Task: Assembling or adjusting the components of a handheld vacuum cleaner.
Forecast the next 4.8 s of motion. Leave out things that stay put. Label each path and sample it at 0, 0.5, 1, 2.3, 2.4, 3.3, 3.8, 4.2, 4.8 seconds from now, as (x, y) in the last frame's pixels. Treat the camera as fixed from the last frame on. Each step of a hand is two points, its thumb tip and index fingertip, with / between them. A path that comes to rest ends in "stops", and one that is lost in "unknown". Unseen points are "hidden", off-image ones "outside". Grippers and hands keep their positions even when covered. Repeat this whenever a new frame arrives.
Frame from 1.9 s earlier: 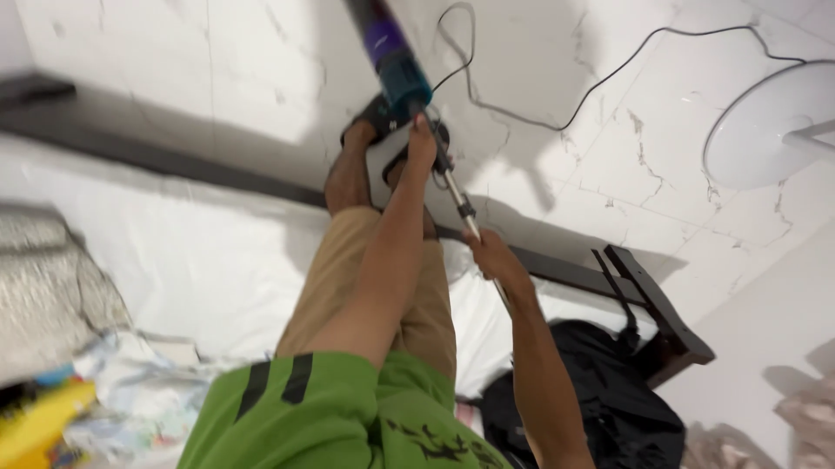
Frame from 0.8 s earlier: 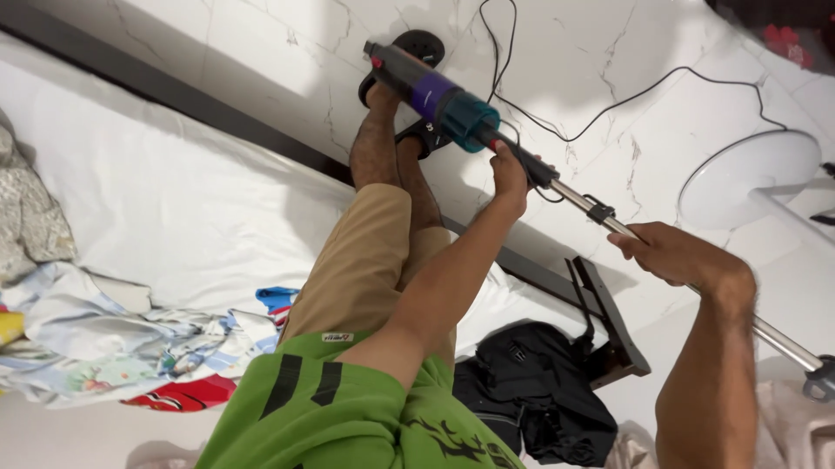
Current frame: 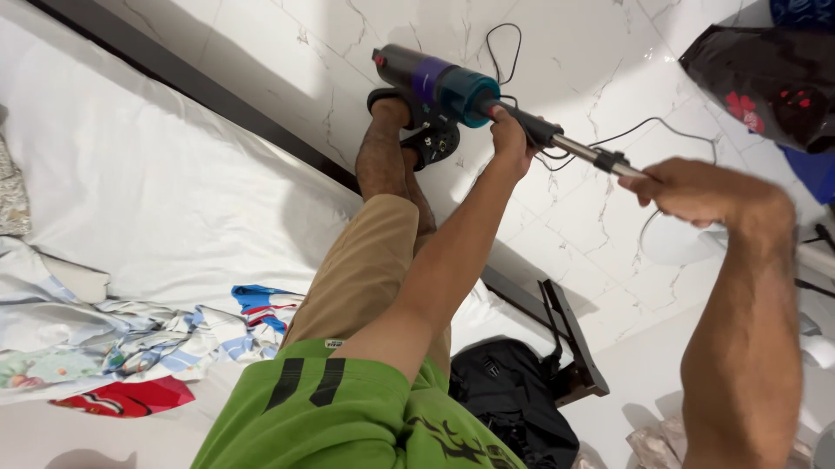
purple and teal corded stick vacuum: (472, 99) (508, 101) (520, 116) (500, 122) (501, 120) (495, 109) (481, 128) (496, 124) (514, 117)
left hand: (495, 108)/(522, 116) (528, 123)/(537, 138) (386, 116)/(389, 119) (373, 127)/(364, 133) (372, 123)/(364, 127) outside (464, 121)/(459, 146) (504, 170)/(494, 179) (508, 167)/(497, 173)
right hand: (632, 187)/(644, 212) (611, 238)/(625, 271) (624, 245)/(631, 274) (603, 250)/(619, 282) (605, 251)/(620, 283) (584, 249)/(589, 276) (539, 281)/(547, 308) (507, 288)/(505, 312) (497, 273)/(491, 296)

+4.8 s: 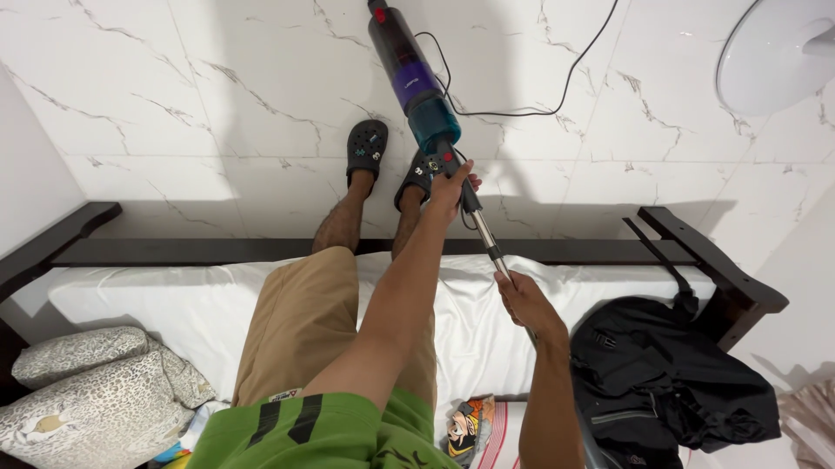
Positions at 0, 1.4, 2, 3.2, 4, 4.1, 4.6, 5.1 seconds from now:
purple and teal corded stick vacuum: (434, 126) (182, 58) outside outside outside outside hidden hidden
left hand: (470, 162)/(470, 170) (227, 81)/(261, 79) outside/(155, 15) outside outside outside unknown
right hand: (497, 272)/(505, 294) (300, 144)/(332, 161) (157, 100)/(194, 120) outside unknown

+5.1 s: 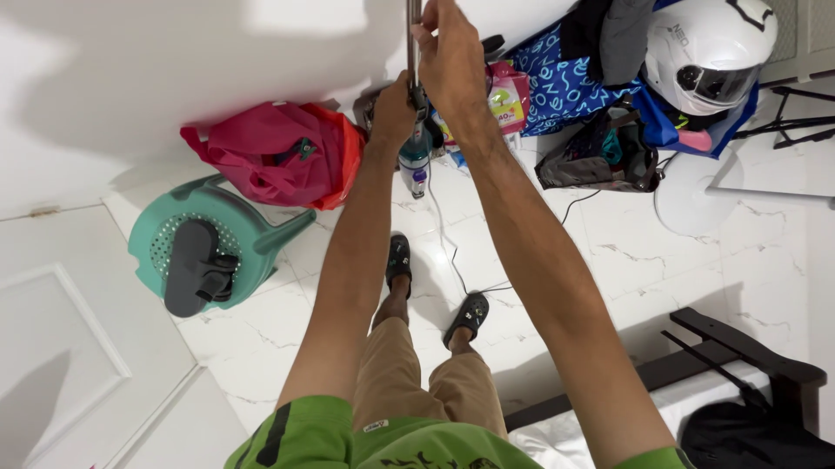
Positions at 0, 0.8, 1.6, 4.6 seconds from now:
purple and teal corded stick vacuum: (416, 137) (429, 164) (445, 141) hidden
left hand: (412, 91)/(412, 80) (424, 121)/(423, 103) (431, 113)/(418, 105) unknown
right hand: (413, 28)/(428, 19) (425, 91)/(433, 60) (494, 221)/(497, 209) (573, 164)/(575, 160)

